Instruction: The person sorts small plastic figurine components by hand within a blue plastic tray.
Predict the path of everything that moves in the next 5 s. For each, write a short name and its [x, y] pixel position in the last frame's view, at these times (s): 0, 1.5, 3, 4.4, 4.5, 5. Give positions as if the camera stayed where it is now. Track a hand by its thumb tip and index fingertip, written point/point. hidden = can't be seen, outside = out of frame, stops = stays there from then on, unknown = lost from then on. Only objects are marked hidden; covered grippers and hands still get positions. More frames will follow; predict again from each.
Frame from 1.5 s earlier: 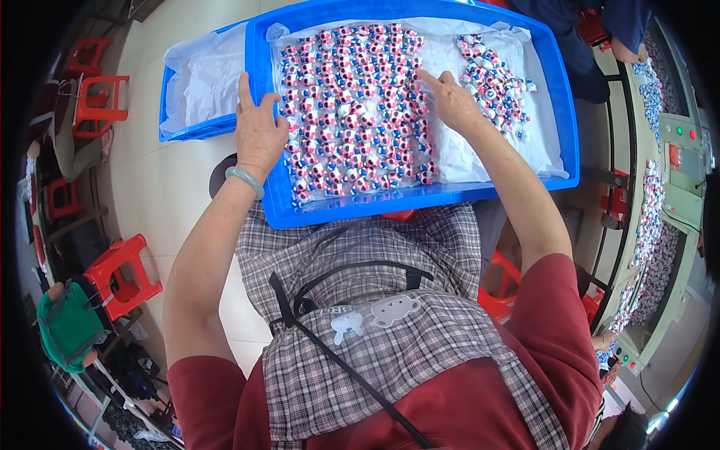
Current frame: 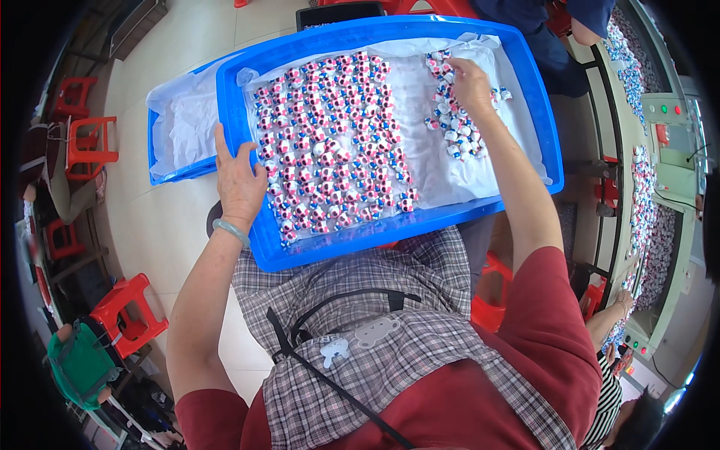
large blue plastic tray: [388, 137] [365, 164] stops
small white, pink and blue figurine: hidden hidden [412, 78] [377, 77] [373, 76] [369, 81]
left hand: [252, 165]/[251, 149] [393, 90]/[407, 79] [380, 80]/[383, 71] [341, 95]/[355, 85] [342, 94]/[356, 84] [354, 86]/[358, 80]
right hand: [453, 73]/[443, 61] [427, 70]/[435, 60] [414, 82]/[412, 75] [380, 86]/[377, 73] [376, 86]/[373, 73] [374, 88]/[371, 76]

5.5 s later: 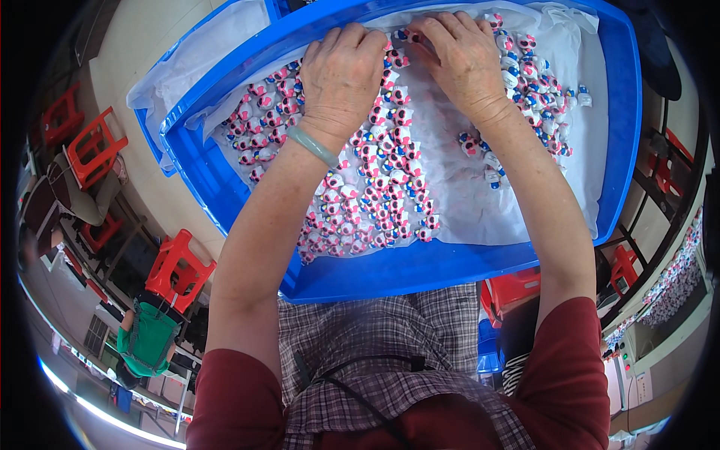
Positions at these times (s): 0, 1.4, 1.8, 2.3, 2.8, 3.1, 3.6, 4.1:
small white, pink and blue figurine: hidden [438, 50] [419, 52] [418, 58] [427, 50] [422, 52] stops
small white, pink and blue figurine: hidden hidden hidden hidden hidden hidden [479, 45] [455, 37]
left hand: [382, 50]/[379, 44] [404, 67]/[413, 47] [391, 61]/[407, 41] [397, 66]/[408, 51] [403, 61]/[401, 56] [397, 63]/[401, 56] [405, 66]/[410, 55] [403, 52]/[419, 41]
right hand: [415, 45]/[413, 29] [439, 63]/[456, 44] [439, 68]/[415, 53] [434, 68]/[431, 52] [432, 61]/[431, 43] [432, 63]/[436, 49] [502, 49]/[492, 34] [460, 45]/[461, 30]

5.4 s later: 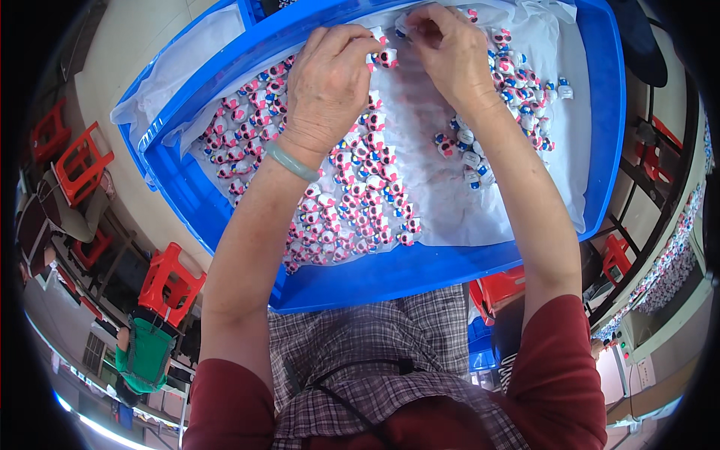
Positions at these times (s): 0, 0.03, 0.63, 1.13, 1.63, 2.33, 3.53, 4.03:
small white, pink and blue figurine: [406, 27] [405, 27] [406, 30] [422, 44] [401, 31] stops
small white, pink and blue figurine: [439, 74] [439, 74] [439, 74] [439, 74] [440, 74] [442, 74] [416, 74] [412, 53]
left hand: [361, 60]/[376, 49] [360, 60]/[375, 49] [356, 66]/[371, 55] [353, 67]/[370, 57] [349, 71]/[362, 61] [344, 79]/[359, 67] [388, 85]/[385, 68] [386, 110]/[394, 96]
right hand: [413, 25]/[418, 13] [414, 25]/[417, 11] [413, 45]/[408, 25] [437, 50]/[425, 29] [416, 39]/[411, 24] [450, 78]/[446, 66] [428, 89]/[419, 64] [437, 55]/[429, 30]

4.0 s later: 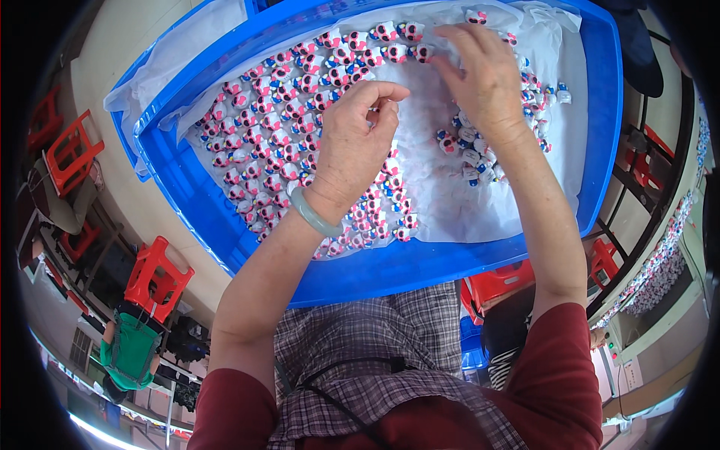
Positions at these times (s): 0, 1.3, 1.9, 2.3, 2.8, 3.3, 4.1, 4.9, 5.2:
small white, pink and blue figurine: hidden [406, 73] [405, 72] [431, 72] [467, 60] [467, 60] hidden [465, 60] [463, 53]
small white, pink and blue figurine: hidden [485, 39] [485, 39] [485, 39] [486, 37] [454, 24] [436, 20] stops
left hand: [393, 104]/[401, 91] [366, 108]/[376, 96] [330, 108]/[336, 96] [336, 108]/[343, 96] [350, 103]/[358, 93] [352, 101]/[361, 89] [355, 106]/[366, 96] [363, 102]/[374, 93] [363, 105]/[372, 94]
right hand: [444, 55]/[439, 30] [395, 69]/[416, 69] [410, 74]/[424, 73] [435, 81]/[437, 69] [484, 43]/[486, 24] [460, 29]/[452, 18] [440, 28]/[438, 20] [465, 66]/[469, 48] [459, 61]/[468, 46]

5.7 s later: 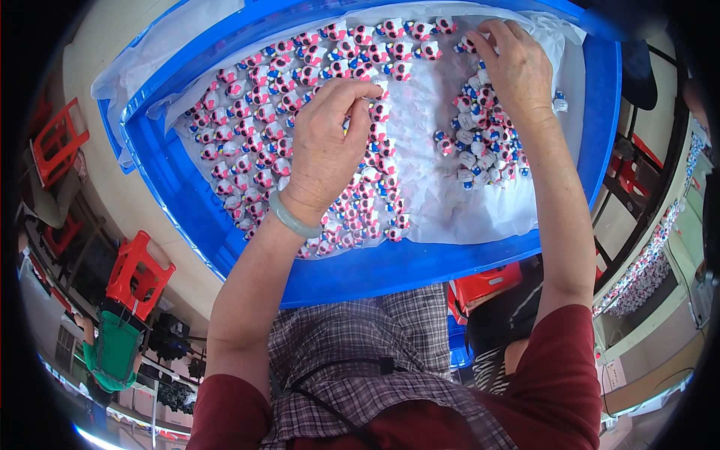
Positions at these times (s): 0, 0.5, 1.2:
small white, pink and blue figurine: [466, 45] [452, 46] [452, 48]
right hand: [472, 37]/[483, 33] [459, 54]/[463, 35] [451, 147]/[445, 137]

